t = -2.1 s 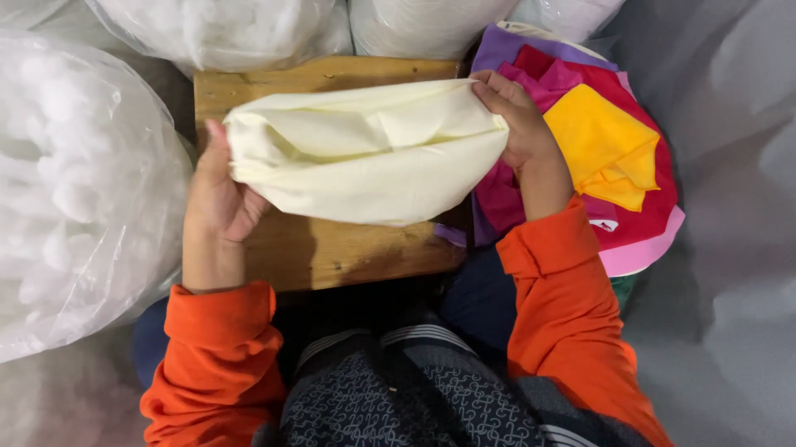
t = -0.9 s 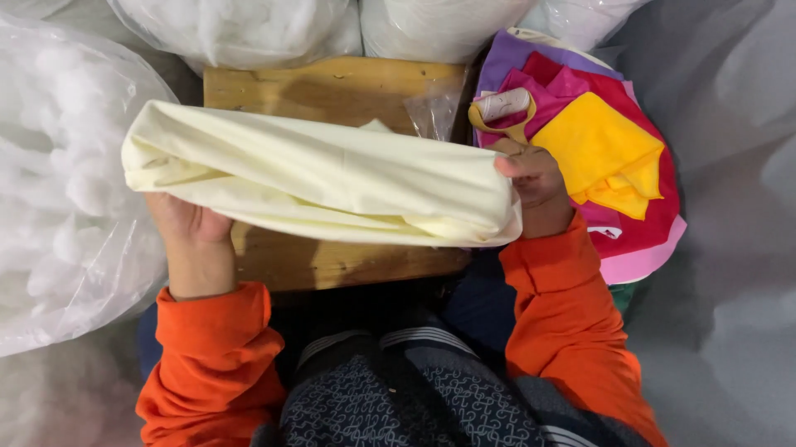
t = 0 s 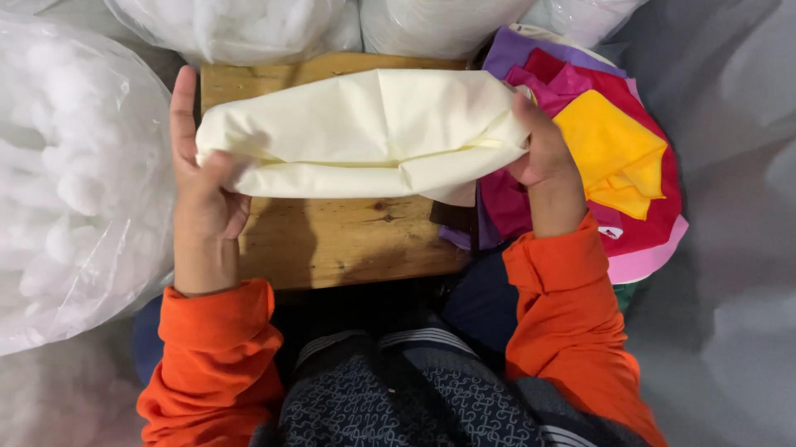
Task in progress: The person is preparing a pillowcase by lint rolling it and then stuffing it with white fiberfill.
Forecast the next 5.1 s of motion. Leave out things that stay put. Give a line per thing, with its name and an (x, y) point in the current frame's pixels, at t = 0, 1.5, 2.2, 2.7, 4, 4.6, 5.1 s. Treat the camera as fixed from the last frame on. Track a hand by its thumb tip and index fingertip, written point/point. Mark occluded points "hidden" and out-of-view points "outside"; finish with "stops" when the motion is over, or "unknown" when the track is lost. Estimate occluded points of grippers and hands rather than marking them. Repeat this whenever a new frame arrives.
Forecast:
cream fabric pillowcase: (363, 134) (357, 160) (368, 165) (341, 188) (345, 175) (331, 195) (336, 188)
left hand: (248, 156)/(188, 71) (216, 161)/(202, 98) (252, 172)/(272, 148) (350, 230)/(308, 136) (336, 188)/(341, 177) (307, 206)/(291, 192) (290, 216)/(292, 214)
right hand: (520, 95)/(481, 87) (498, 121)/(483, 97) (455, 131)/(451, 115) (377, 175)/(368, 167) (387, 192)/(390, 191) (413, 196)/(406, 186) (391, 186)/(397, 170)

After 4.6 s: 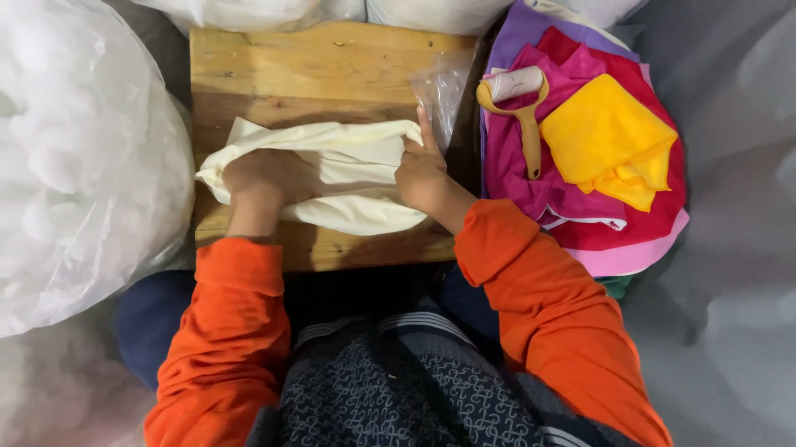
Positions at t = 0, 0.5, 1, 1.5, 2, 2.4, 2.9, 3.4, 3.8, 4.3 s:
cream fabric pillowcase: (333, 174) (338, 167) (342, 158) (344, 164) (340, 158) (340, 162) (333, 172) stops
handful of white fiberfill: hidden hidden hidden hidden hidden hidden hidden hidden (44, 141) (296, 135)
left hand: (305, 184)/(289, 169) (287, 194)/(290, 191) (317, 194)/(302, 133) (306, 196)/(295, 151) (303, 188)/(294, 104) (303, 176)/(308, 120) (280, 164)/(278, 118) (15, 198)/outside (140, 206)/outside (292, 173)/(242, 91)
right hand: (418, 178)/(410, 167) (394, 166)/(401, 149) (381, 174)/(371, 139) (408, 192)/(379, 143) (404, 187)/(381, 131) (398, 169)/(381, 133) (359, 178)/(354, 157) (73, 193)/outside (58, 152)/outside (284, 159)/(266, 109)

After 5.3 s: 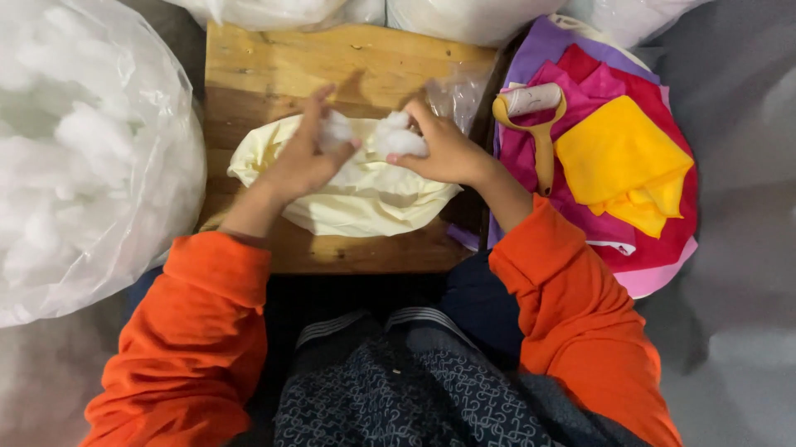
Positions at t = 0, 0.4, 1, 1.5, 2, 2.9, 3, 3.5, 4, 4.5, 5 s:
handful of white fiberfill: (373, 137) (357, 172) (356, 172) (347, 174) (347, 174) (347, 174) (347, 174) (347, 174) hidden hidden hidden
handful of white fiberfill: hidden hidden hidden hidden hidden hidden hidden outside (358, 154) (365, 142) (361, 167)
left hand: (361, 145)/(337, 87) (337, 190)/(339, 150) (342, 186)/(342, 152) (351, 159)/(331, 136) (333, 166)/(326, 153) (275, 95)/(260, 71) (261, 86)/(249, 68) (252, 62)/(251, 57) (369, 159)/(372, 118) (361, 184)/(335, 103) (336, 170)/(343, 167)
right hand: (391, 165)/(403, 126) (399, 184)/(384, 165) (370, 185)/(368, 180) (392, 165)/(387, 139) (374, 163)/(367, 149) outside outside outside (362, 160)/(350, 154) (386, 183)/(389, 113) (385, 183)/(377, 171)

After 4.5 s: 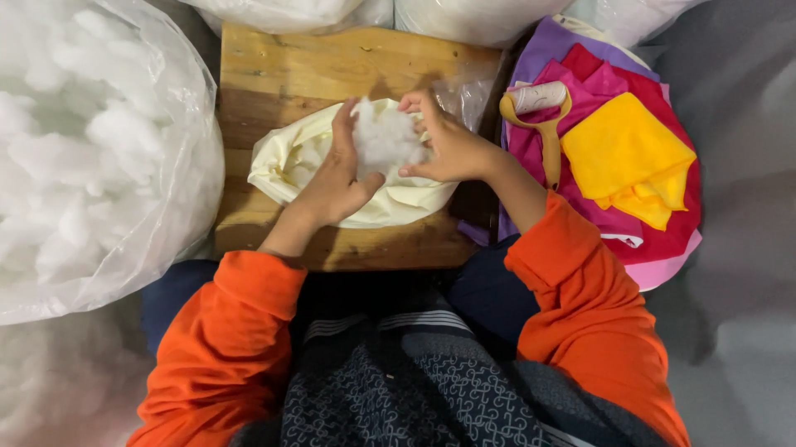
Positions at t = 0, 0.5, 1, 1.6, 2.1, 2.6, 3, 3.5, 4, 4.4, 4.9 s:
handful of white fiberfill: (383, 137) (373, 164) (378, 159) hidden hidden hidden hidden hidden hidden hidden hidden
large handful of white fiberfill: hidden hidden hidden hidden hidden hidden hidden hidden hidden (353, 144) (314, 129)
left hand: (379, 177)/(353, 99) (348, 168)/(354, 165) (300, 122)/(295, 100) (291, 166)/(275, 120) (342, 163)/(343, 159) (331, 174)/(331, 162) (339, 147)/(344, 143) (306, 110)/(311, 101) (337, 90)/(311, 52) (386, 135)/(388, 120) (325, 111)/(276, 108)
right hand: (402, 177)/(404, 108) (397, 180)/(389, 168) (415, 147)/(416, 147) (380, 157)/(353, 148) (408, 179)/(404, 171) (400, 177)/(387, 148) (364, 95)/(354, 57) outside outside (375, 176)/(376, 174) (399, 183)/(375, 155)

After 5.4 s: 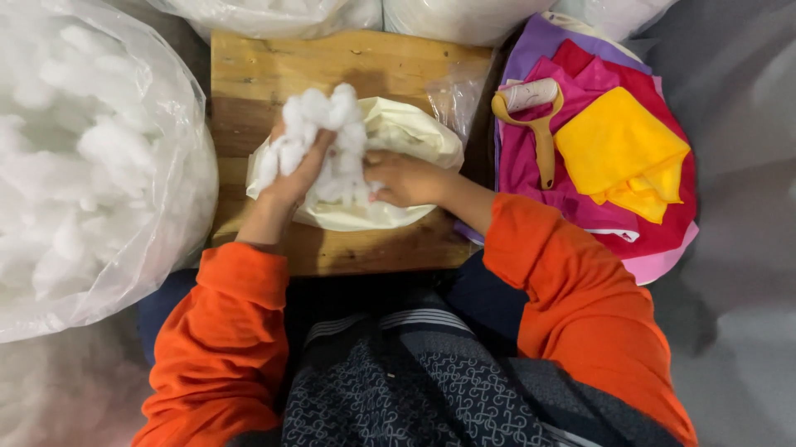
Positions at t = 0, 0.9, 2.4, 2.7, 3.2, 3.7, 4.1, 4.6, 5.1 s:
large handful of white fiberfill: (317, 143) (341, 151) (292, 148) (285, 144) (290, 153) (285, 150) (328, 176) (299, 113) (362, 155)
left hand: (339, 133)/(305, 121) (346, 151)/(343, 133) (315, 125)/(310, 120) (307, 132)/(297, 120) (326, 147)/(304, 126) (330, 131)/(315, 104) (346, 153)/(340, 131) (309, 122)/(324, 117) (364, 164)/(344, 116)
right hand: (363, 199)/(353, 182) (401, 162)/(392, 142) (417, 125)/(413, 117) (384, 173)/(374, 160) (372, 155)/(378, 154) (368, 203)/(352, 195) (341, 194)/(328, 138) (417, 127)/(423, 127) (362, 157)/(346, 137)

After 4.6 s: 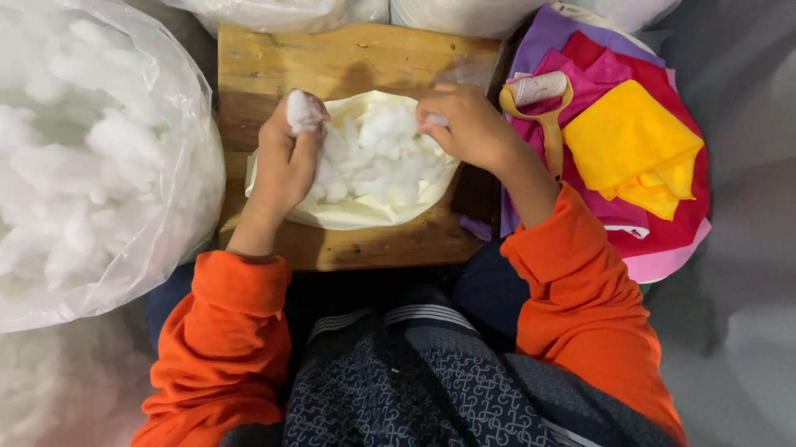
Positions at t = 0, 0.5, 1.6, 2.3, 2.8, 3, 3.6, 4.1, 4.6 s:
cream fabric pillowcase: (358, 164) (358, 164) (358, 164) (358, 164) (364, 179) (375, 175) (398, 116) (372, 137) (372, 140)
large handful of white fiberfill: (302, 114) (365, 156) (376, 163) (372, 162) hidden hidden hidden hidden hidden
left hand: (312, 123)/(327, 118) (368, 164)/(347, 117) (353, 185)/(359, 133) (328, 133)/(328, 110) (264, 163)/(249, 154) (272, 156)/(271, 158) (252, 129)/(274, 122) (200, 110)/(224, 103) (228, 125)/(242, 118)
right hand: (421, 127)/(427, 127) (366, 158)/(349, 137) (390, 173)/(378, 157) (415, 136)/(411, 130) (437, 136)/(437, 145) (445, 135)/(458, 130) (489, 108)/(503, 109) (505, 131)/(517, 131) (415, 229)/(419, 188)

